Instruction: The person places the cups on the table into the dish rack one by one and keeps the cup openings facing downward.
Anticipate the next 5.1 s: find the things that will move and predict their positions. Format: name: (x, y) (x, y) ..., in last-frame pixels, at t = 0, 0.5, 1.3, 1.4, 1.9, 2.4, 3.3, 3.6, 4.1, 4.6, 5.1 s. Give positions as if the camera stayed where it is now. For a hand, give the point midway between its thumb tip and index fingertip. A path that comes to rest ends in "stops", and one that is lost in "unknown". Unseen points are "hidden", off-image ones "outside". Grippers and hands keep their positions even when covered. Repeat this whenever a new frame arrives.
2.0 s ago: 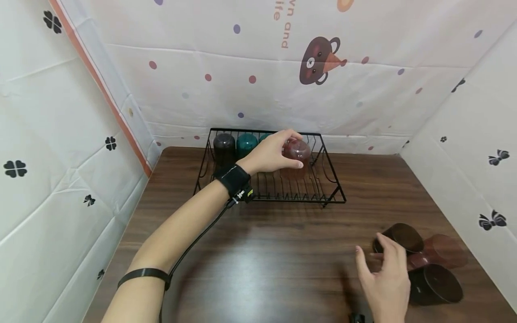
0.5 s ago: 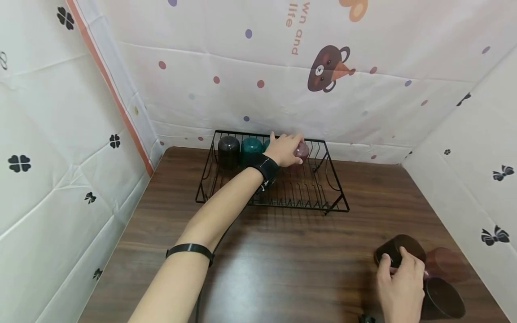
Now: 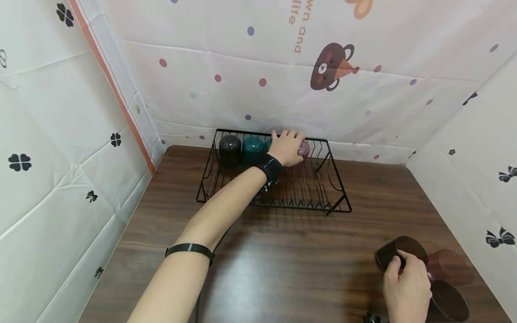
smoky black cup: (402, 254) (400, 254) (380, 250) (376, 249) (355, 247) (337, 242) (292, 240) (279, 240) (269, 241) (269, 240) (273, 231)
left hand: (306, 146) (315, 149) (314, 158) (314, 160) (314, 172) (309, 192) (289, 232) (275, 240) (274, 248) (275, 248) (277, 240)
right hand: (406, 258) (405, 257) (384, 254) (378, 253) (355, 251) (332, 247) (290, 257) (280, 258) (268, 261) (282, 246) (290, 237)

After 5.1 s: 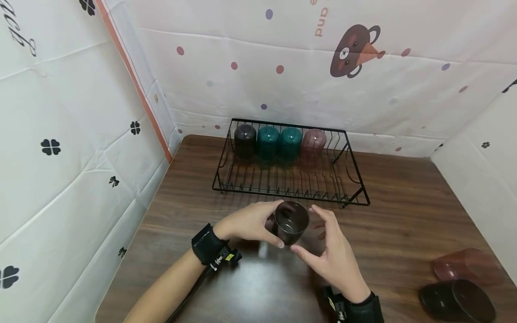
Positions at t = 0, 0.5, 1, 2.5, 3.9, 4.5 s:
smoky black cup: (288, 223) (294, 209) (293, 208) (283, 195) (286, 195) (290, 197)
left hand: (292, 231) (295, 221) (293, 221) (278, 191) (282, 189) (286, 192)
right hand: (306, 229) (297, 210) (292, 208) (296, 205) (293, 207) (291, 209)

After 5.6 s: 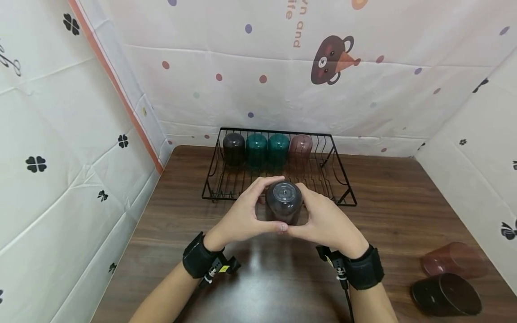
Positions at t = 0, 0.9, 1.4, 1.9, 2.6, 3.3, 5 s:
smoky black cup: (284, 203) (280, 200) (284, 200) (283, 201) (279, 200) (275, 187) (296, 173)
left hand: (288, 203) (284, 201) (286, 201) (285, 201) (281, 198) (278, 184) (301, 170)
right hand: (283, 213) (291, 209) (291, 205) (290, 204) (352, 213) (472, 246) unknown

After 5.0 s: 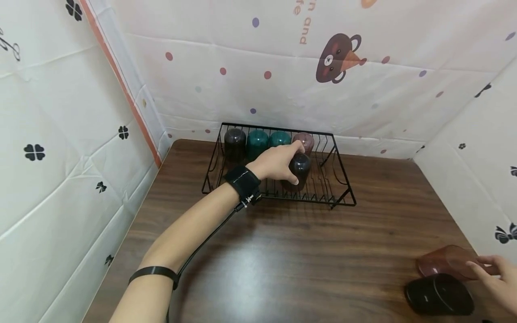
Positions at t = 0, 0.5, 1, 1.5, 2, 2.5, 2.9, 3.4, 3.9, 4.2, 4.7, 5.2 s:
translucent pink cup: (448, 263) (448, 263) (447, 262) (439, 261) (430, 256) (429, 256) (427, 256) (408, 251) (384, 250) (372, 250) (343, 248) (321, 247)
left hand: (303, 168) (302, 175) (302, 171) (301, 167) (305, 167) (303, 168) (303, 169) (304, 171) (302, 173) (301, 175) (300, 192) (293, 219)

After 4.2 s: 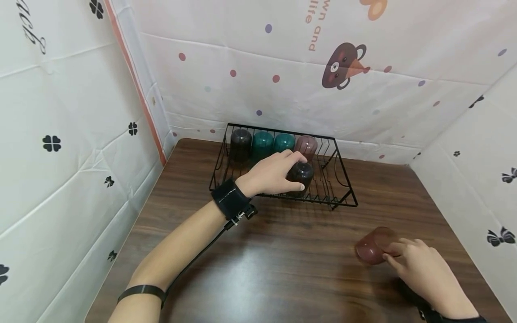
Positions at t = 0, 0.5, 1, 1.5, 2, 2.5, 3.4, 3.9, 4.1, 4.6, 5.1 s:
translucent pink cup: (376, 246) (349, 243) (328, 242) (310, 241) (290, 237) (273, 234) (276, 233) (278, 231) (279, 228) (281, 218) (283, 212)
left hand: (307, 175) (308, 191) (301, 216) (289, 231) (281, 236) (278, 241) (277, 242) (281, 238) (282, 235) (284, 224) (284, 220)
right hand: (388, 262) (359, 258) (336, 257) (319, 255) (299, 252) (283, 247) (281, 234) (285, 231) (285, 229) (285, 223) (288, 213)

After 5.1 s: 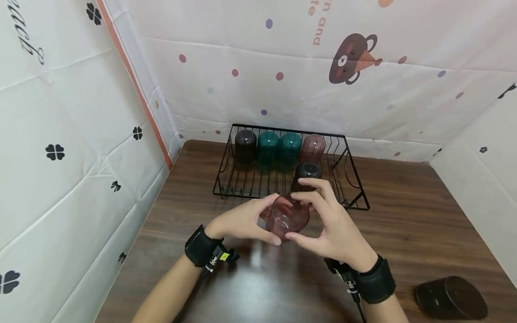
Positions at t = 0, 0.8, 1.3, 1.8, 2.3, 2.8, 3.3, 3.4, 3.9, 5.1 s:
left hand: (289, 226) (283, 220) (281, 211) (276, 205) (277, 207) (278, 207) (278, 203) (279, 202) (285, 204) (294, 205)
right hand: (291, 219) (293, 215) (300, 215) (302, 213) (303, 212) (303, 212) (300, 214) (298, 215) (292, 218) (285, 218)

